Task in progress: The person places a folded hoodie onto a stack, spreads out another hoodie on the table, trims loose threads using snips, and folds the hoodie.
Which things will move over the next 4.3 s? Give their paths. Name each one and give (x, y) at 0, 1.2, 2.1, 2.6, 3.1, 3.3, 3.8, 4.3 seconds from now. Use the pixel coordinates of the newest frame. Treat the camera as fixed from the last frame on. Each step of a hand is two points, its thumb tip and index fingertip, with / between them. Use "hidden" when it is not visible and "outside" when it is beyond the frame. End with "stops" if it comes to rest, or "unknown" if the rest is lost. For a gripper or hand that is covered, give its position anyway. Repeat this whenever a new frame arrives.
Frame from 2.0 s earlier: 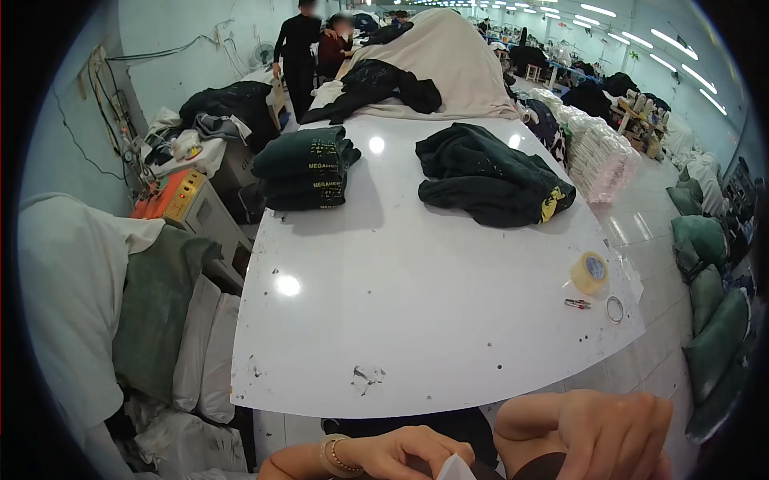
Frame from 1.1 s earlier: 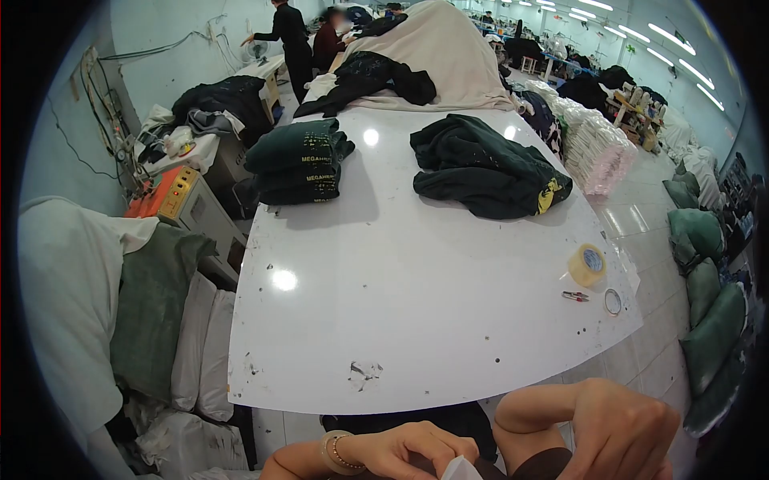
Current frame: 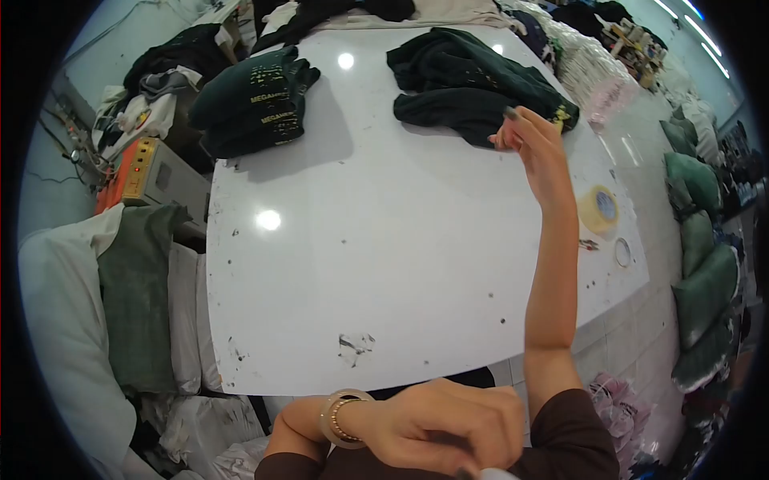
dark green zip hoodie: (478, 90) hidden hidden (412, 272) (382, 261) (385, 240) (367, 253) (377, 239)

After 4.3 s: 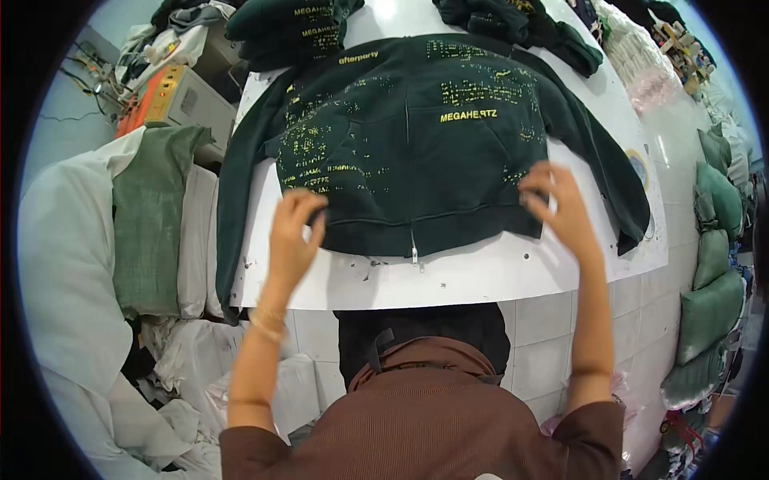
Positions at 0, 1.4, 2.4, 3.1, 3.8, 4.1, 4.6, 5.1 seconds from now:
dark green zip hoodie: (411, 138) (431, 93) (446, 168) (438, 181) (438, 181) (438, 181) (438, 181) (422, 181)
left hand: (316, 215)/(318, 197) (238, 141)/(239, 127) (282, 274)/(290, 267) (368, 275)/(382, 263) (421, 267)/(417, 247) (447, 309)/(454, 276) (428, 229)/(436, 214) (405, 151)/(404, 154)
right hand: (535, 200)/(531, 180) (655, 96)/(647, 59) (563, 258)/(554, 243) (659, 109)/(657, 103) (617, 227)/(630, 223) (616, 225)/(624, 228) (614, 227)/(616, 230) (621, 214)/(619, 214)

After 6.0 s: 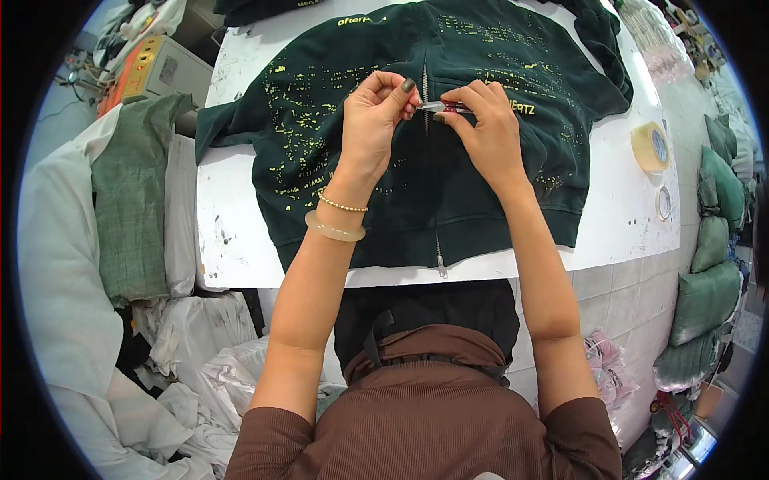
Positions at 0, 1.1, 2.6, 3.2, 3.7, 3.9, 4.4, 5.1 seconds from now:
dark green zip hoodie: (427, 138) (429, 153) (430, 156) (437, 155) (434, 149) (431, 157) (425, 154) (412, 108)
red thread snips: (445, 107) (605, 219) (596, 229) (603, 226) (601, 226) (590, 245) (585, 242) (601, 127)
left hand: (408, 80)/(407, 86) (258, 234)/(258, 242) (262, 237)/(259, 248) (261, 238)/(258, 247) (264, 240)/(260, 246) (268, 265)/(276, 247) (251, 263)/(257, 244) (239, 150)/(249, 158)
right hand: (445, 113)/(452, 103) (594, 209)/(595, 221) (581, 217)/(589, 228) (581, 218)/(588, 227) (581, 219)/(586, 219) (587, 244)/(580, 217) (599, 241)/(592, 214) (589, 124)/(583, 118)

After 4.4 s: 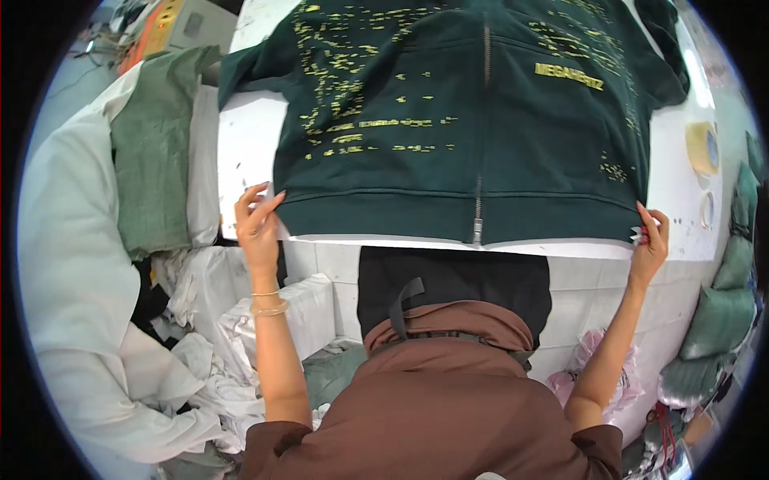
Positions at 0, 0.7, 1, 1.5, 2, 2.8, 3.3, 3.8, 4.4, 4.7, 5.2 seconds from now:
dark green zip hoodie: (475, 108) (465, 59) (464, 61) (470, 53) (462, 50) (470, 120) (475, 116) stops
red thread snips: (640, 234) (667, 117) (669, 121) (666, 121) (667, 119) (667, 207) (557, 128) (498, 82) (515, 125) (467, 269) (641, 266)
left hand: (272, 215)/(280, 193) (265, 93)/(275, 101) (258, 100)/(270, 99) (257, 104)/(270, 100) (259, 99)/(277, 102) (276, 159)/(269, 157) (471, 60)/(485, 40) (483, 48)/(463, 41) (483, 40)/(479, 29) (479, 38)/(501, 31) (350, 45)/(354, 21)
right hand: (645, 234)/(642, 203) (648, 107)/(643, 99) (650, 109)/(646, 101) (649, 113)/(645, 102) (650, 112)/(646, 103) (652, 202)/(644, 194) (570, 125)/(554, 93) (509, 89)/(499, 74) (523, 129)/(502, 97) (495, 249)/(473, 221) (626, 263)/(621, 240)

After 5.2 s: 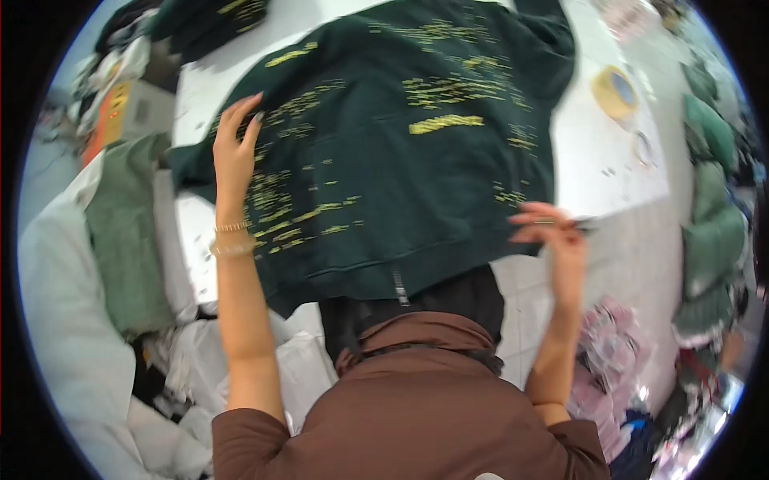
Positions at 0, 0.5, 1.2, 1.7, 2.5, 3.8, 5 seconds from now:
dark green zip hoodie: (384, 150) (382, 148) (386, 149) (380, 147) (387, 133) (378, 190) (386, 176)
red thread snips: (573, 226) (611, 126) (604, 127) (593, 129) (593, 129) (593, 129) hidden
left hand: (256, 122)/(256, 102) (194, 185)/(201, 193) (171, 193)/(174, 188) (315, 151)/(301, 103) (398, 169)/(381, 166) (259, 133)/(269, 127) (254, 164)/(228, 138)
right hand: (542, 226)/(528, 208) (601, 127)/(610, 132) (582, 84)/(582, 89) (431, 79)/(428, 83) (413, 140)/(394, 132) (475, 47)/(464, 41) (518, 121)/(527, 94)

